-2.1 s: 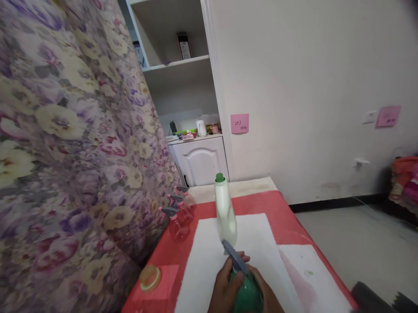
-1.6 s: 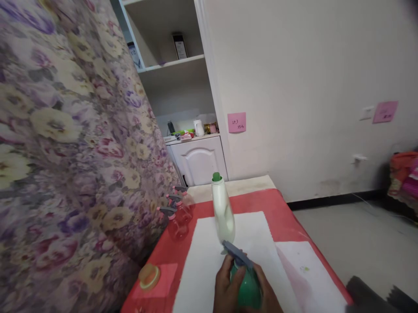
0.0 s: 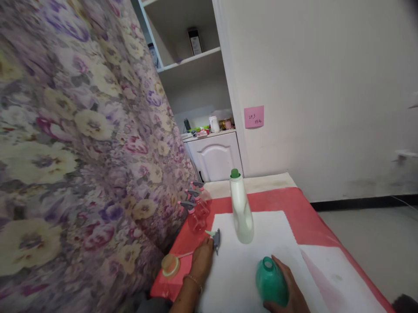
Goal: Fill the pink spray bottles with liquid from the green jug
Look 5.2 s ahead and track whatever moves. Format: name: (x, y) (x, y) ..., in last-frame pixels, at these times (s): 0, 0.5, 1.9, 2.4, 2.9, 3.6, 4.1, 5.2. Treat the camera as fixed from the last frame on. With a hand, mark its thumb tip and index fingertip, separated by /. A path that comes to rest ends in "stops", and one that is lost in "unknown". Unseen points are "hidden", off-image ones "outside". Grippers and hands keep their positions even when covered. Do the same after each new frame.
green spray bottle body: (272, 282) (273, 283) (229, 255) (229, 255) (229, 255) (228, 250) (231, 242) (229, 244)
pale green detergent jug: (241, 209) (241, 209) (238, 206) (247, 208) (283, 249) (290, 252) hidden (277, 249)
right hand: (270, 297)/(273, 260) (271, 295)/(275, 261) (231, 214)/(236, 213) (247, 206)/(253, 216) (291, 247)/(300, 270) (303, 265)/(308, 291) unknown

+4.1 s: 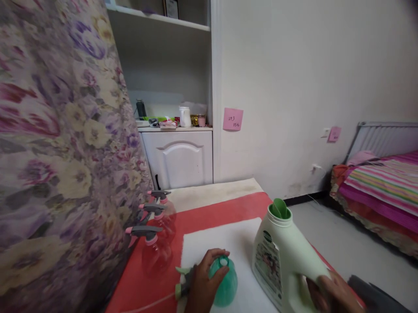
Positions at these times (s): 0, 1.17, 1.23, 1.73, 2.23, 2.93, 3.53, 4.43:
pale green detergent jug: hidden (291, 272) (291, 271) (292, 269) (295, 267) (299, 266) (299, 263) (300, 262)

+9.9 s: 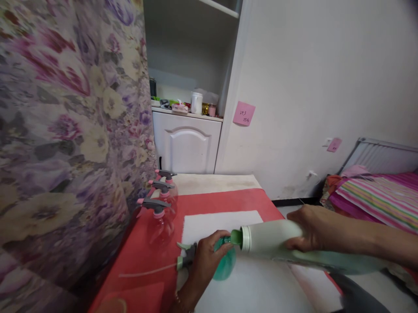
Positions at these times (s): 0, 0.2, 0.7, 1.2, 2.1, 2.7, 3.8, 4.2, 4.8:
pale green detergent jug: (297, 244) (298, 245) (298, 244) (298, 244) (298, 244) (298, 243) (298, 245) (299, 245) (302, 258)
left hand: (229, 245)/(232, 239) (230, 245)/(232, 239) (229, 245)/(232, 238) (230, 245)/(232, 239) (230, 245)/(232, 238) (229, 244)/(232, 238) (230, 244)/(233, 238) (230, 245)/(233, 239) (222, 234)/(229, 231)
right hand: (289, 244)/(300, 240) (289, 243)/(301, 239) (289, 244)/(299, 239) (289, 244)/(299, 238) (289, 245)/(298, 237) (289, 244)/(299, 238) (288, 244)/(298, 238) (289, 246)/(298, 239) (296, 231)/(308, 240)

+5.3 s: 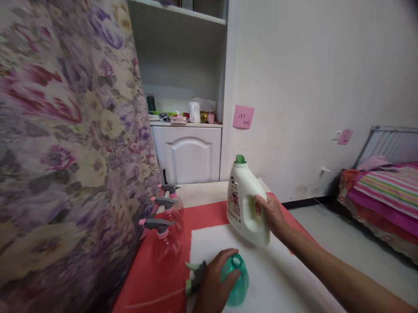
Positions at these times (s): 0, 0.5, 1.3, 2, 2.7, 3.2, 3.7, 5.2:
green spray bottle body: (235, 280) (234, 277) (236, 280) (284, 299) (283, 300) (285, 298) (287, 299) outside
grey and green spray head with tube: (197, 276) (197, 276) (199, 278) (216, 262) (291, 244) (296, 262) (287, 263) (288, 267)
pale green detergent jug: (248, 204) (229, 203) stops
left hand: (235, 271)/(238, 252) (239, 278)/(238, 254) (190, 290)/(198, 283) (209, 278)/(215, 267) (310, 257)/(277, 235) (305, 275)/(285, 257) (296, 278)/(281, 261) (294, 295)/(280, 264)
right hand: (256, 196)/(261, 209) (231, 204)/(232, 208) outside/(237, 252) outside/(279, 271) outside/(277, 270) outside/(277, 270) outside/(278, 271) (297, 294)/(286, 280)

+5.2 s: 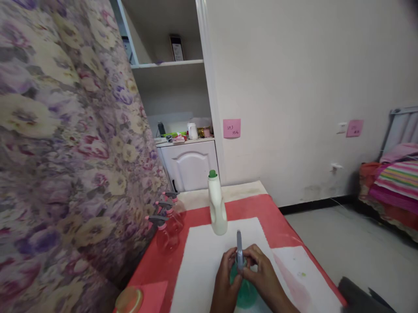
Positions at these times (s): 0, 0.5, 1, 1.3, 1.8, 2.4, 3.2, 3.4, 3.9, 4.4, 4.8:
left hand: (242, 272)/(237, 250) (234, 251)/(238, 252) (241, 250)/(240, 254) (242, 250)/(241, 254) (241, 252)/(241, 255) (240, 252)/(242, 257) (240, 253)/(242, 259) (240, 253)/(242, 259) (241, 253)/(242, 259) (241, 252)/(242, 259) (241, 251)/(241, 254)
right hand: (245, 271)/(237, 261) (243, 270)/(239, 263) (241, 268)/(237, 260) (239, 265)/(242, 261) stops

